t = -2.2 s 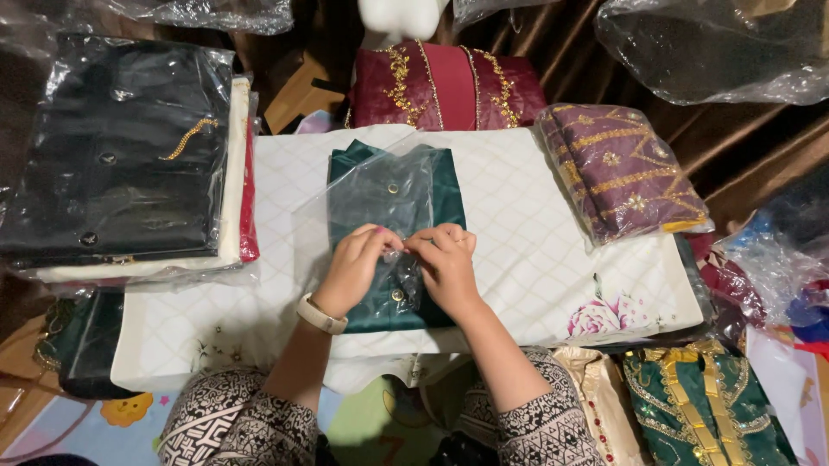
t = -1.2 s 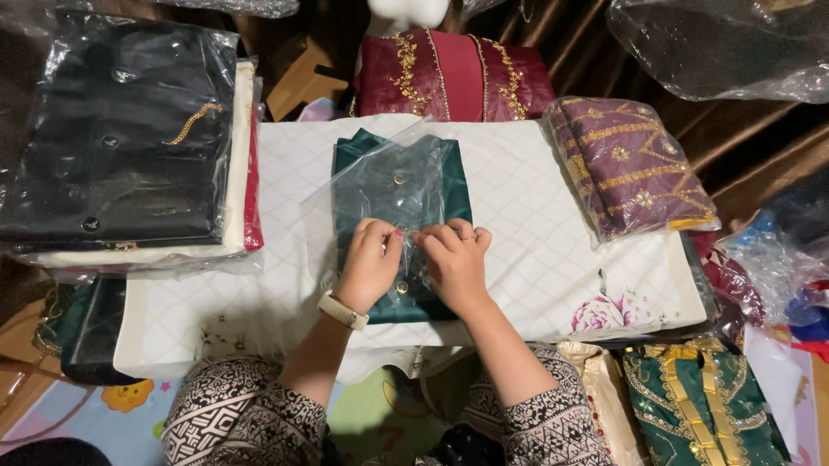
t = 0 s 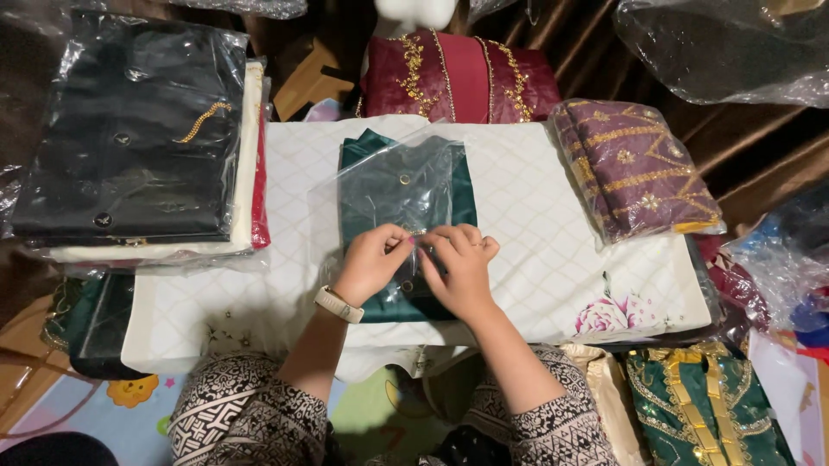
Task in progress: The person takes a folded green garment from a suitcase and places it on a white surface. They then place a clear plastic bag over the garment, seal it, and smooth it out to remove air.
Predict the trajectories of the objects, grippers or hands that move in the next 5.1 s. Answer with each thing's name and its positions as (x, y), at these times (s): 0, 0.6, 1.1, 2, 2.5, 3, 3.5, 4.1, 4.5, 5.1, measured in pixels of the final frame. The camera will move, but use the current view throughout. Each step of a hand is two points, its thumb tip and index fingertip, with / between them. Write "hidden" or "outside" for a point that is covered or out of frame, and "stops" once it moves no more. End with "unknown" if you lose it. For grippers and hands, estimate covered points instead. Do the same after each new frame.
left hand: (409, 245)/(409, 244) (408, 234)/(408, 235) (360, 213)/(367, 215) (392, 262)/(391, 257) (392, 276)/(387, 257) (384, 290)/(379, 266) (394, 258)/(408, 254) (404, 267)/(401, 253) stops
right hand: (417, 250)/(417, 241) (433, 243)/(425, 240) (456, 232)/(456, 233) (403, 257)/(405, 256) (404, 255)/(406, 258) (413, 248)/(411, 250) (429, 241)/(425, 243) (421, 245)/(420, 251) stops

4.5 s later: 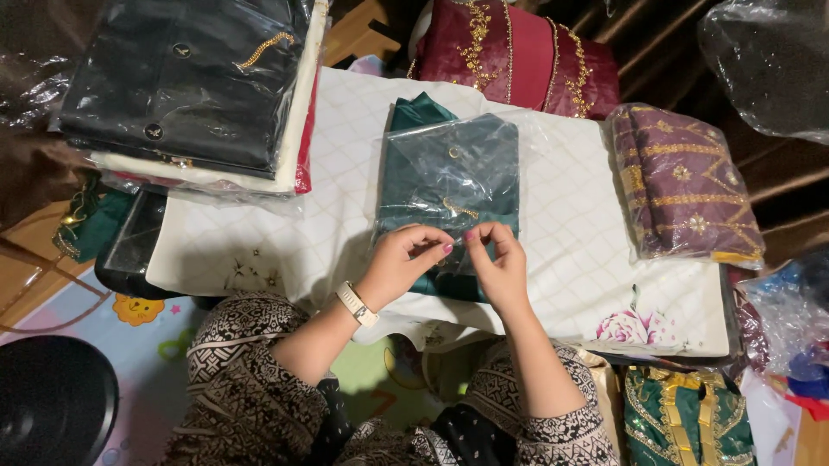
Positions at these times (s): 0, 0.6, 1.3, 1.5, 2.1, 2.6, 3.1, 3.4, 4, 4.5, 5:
clear plastic bag: (448, 181) (450, 180) (450, 182) (450, 181) (457, 181) (454, 185) (453, 181) (453, 179) (453, 192) (453, 199) (457, 207)
left hand: (449, 249)/(449, 240) (448, 246)/(450, 238) (435, 241)/(443, 249) (437, 235)/(438, 238) (408, 201)/(412, 200) (401, 204)/(403, 201) (428, 226)/(430, 221) (425, 223)/(428, 220) (418, 213)/(421, 211) (428, 241)/(429, 238) (396, 233)/(402, 230)
right hand: (466, 235)/(468, 241) (468, 232)/(469, 241) (484, 239)/(480, 240) (468, 247)/(469, 252) (448, 240)/(425, 262) (450, 241)/(457, 234) (434, 242)/(433, 241) (433, 241)/(430, 243) (493, 240)/(493, 234) (547, 279)/(550, 279) (542, 292)/(564, 282)

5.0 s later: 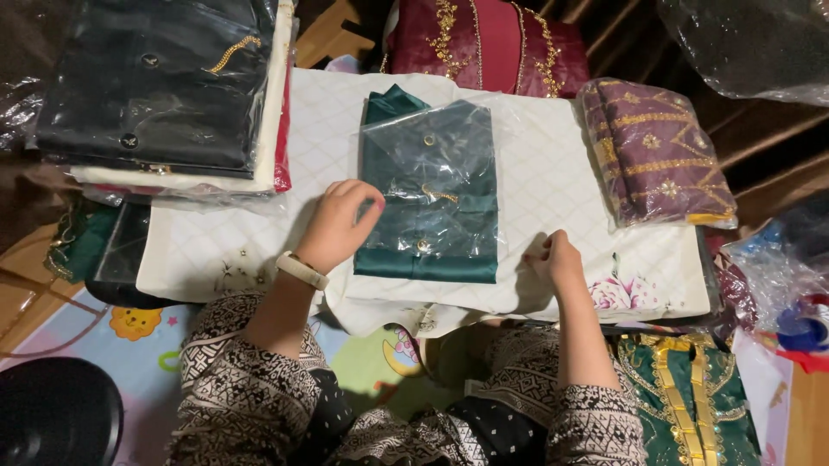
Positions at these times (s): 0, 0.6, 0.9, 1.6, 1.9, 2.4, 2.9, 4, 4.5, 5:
clear plastic bag: (433, 175) (433, 173) (432, 163) (456, 190) (478, 168) (453, 147) (448, 142) (447, 144) (454, 144) (455, 142)
left hand: (376, 206)/(382, 202) (394, 239)/(404, 223) (399, 200)/(405, 192) (483, 306)/(491, 301) (476, 321)/(468, 322) (427, 221)/(439, 196) (390, 197)/(421, 165) (405, 200)/(391, 180) (395, 187)/(385, 164) (407, 190)/(381, 163)
right hand: (527, 259)/(548, 247) (542, 228)/(545, 228) (487, 252)/(492, 256) (402, 187)/(447, 127) (439, 165)/(475, 121) (435, 210)/(433, 156) (409, 223)/(434, 163) (409, 225)/(407, 217) (407, 228)/(403, 221) (418, 217)/(417, 207)

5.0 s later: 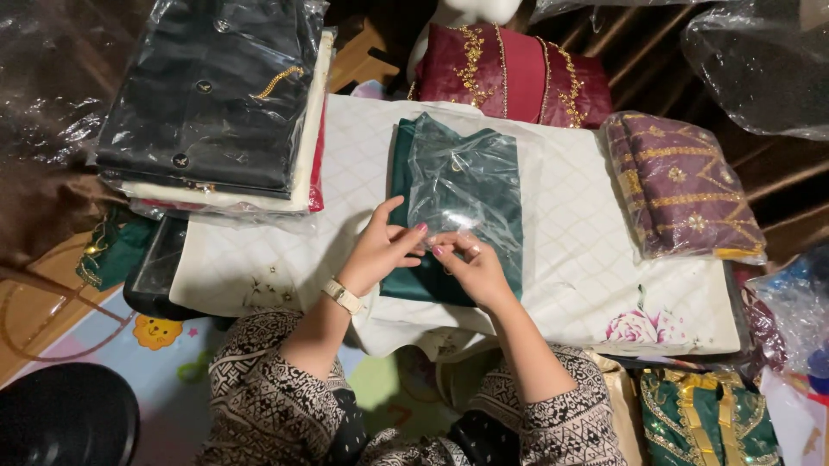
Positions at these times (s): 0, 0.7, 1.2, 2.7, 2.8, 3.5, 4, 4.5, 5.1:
clear plastic bag: (469, 184) (472, 185) (471, 186) (473, 187) (474, 187) (469, 186) (469, 186) (485, 177) (475, 178)
left hand: (422, 230)/(397, 203) (421, 244)/(415, 214) (425, 243)/(418, 216) (430, 234)/(435, 232) (431, 234)/(436, 233) (433, 241)/(427, 252) (409, 221)/(407, 217) (419, 224)/(419, 217) (442, 235)/(445, 224)
right hand: (432, 255)/(432, 245) (428, 260)/(428, 254) (428, 258)/(429, 256) (434, 248)/(448, 240) (441, 249)/(451, 242) (442, 250)/(457, 243) (453, 246)/(465, 229) (442, 239)/(438, 232) (453, 233)/(446, 229)

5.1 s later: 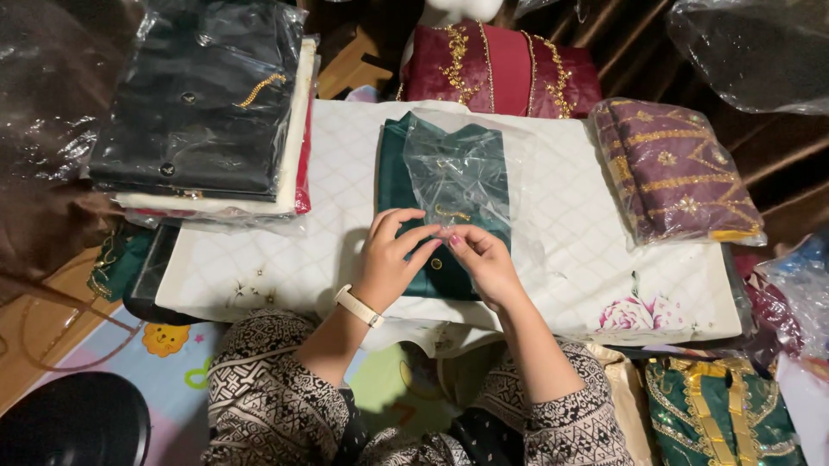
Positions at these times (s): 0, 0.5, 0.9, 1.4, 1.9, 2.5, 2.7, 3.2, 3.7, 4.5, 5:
clear plastic bag: (466, 179) (472, 183) (474, 182) (477, 190) (473, 191) (468, 194) (461, 192) (456, 199) (451, 196) stops
left hand: (436, 237)/(438, 226) (433, 236)/(431, 238) (426, 232)/(429, 233) (450, 256)/(452, 226) (452, 250)/(450, 237) (428, 245)/(425, 227) (420, 259)/(436, 256) (424, 265)/(417, 266) (422, 262)/(414, 264) stops
right hand: (448, 234)/(441, 230) (444, 242)/(447, 238) (451, 239)/(451, 234) (447, 263)/(440, 266) (450, 264)/(443, 262) (441, 264)/(442, 264) (443, 267)/(445, 264) (436, 275)/(438, 275) (441, 276)/(429, 272) (448, 260)/(443, 256) (434, 270)/(428, 262)

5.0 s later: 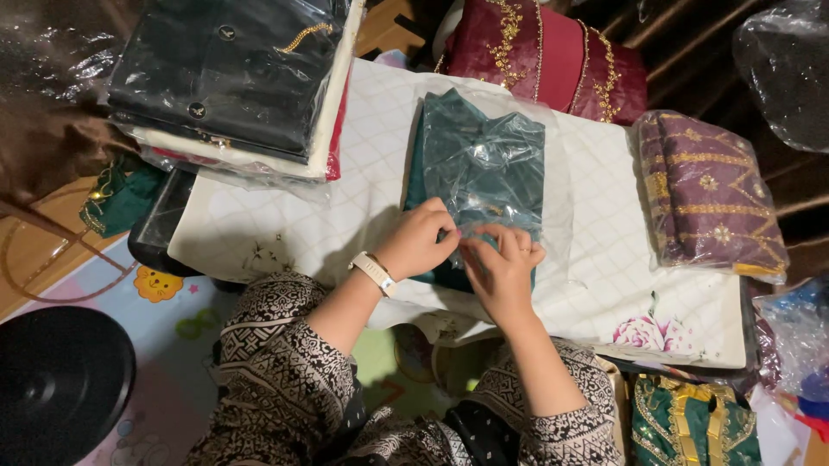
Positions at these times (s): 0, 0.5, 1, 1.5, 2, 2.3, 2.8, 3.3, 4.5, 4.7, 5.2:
clear plastic bag: (492, 175) (492, 172) (492, 171) (496, 175) (494, 170) (496, 170) (493, 166) (497, 165) (462, 145) (425, 145) (410, 174)
left hand: (454, 238)/(445, 241) (454, 233)/(449, 236) (456, 229)/(451, 229) (458, 223)/(455, 227) (459, 215)/(462, 221) (456, 207)/(463, 214) (433, 220)/(461, 211) (429, 188)/(459, 176) (410, 203)/(436, 162) (365, 171)/(393, 137) (349, 223)/(374, 206)
right hand: (463, 251)/(461, 242) (463, 239)/(461, 235) (478, 237)/(465, 243) (476, 244)/(465, 252) (485, 245)/(480, 242) (489, 251)/(481, 249) (461, 243)/(527, 187) (459, 251)/(514, 190) (493, 251)/(481, 232) (542, 231)/(550, 214) (520, 221)/(533, 235)

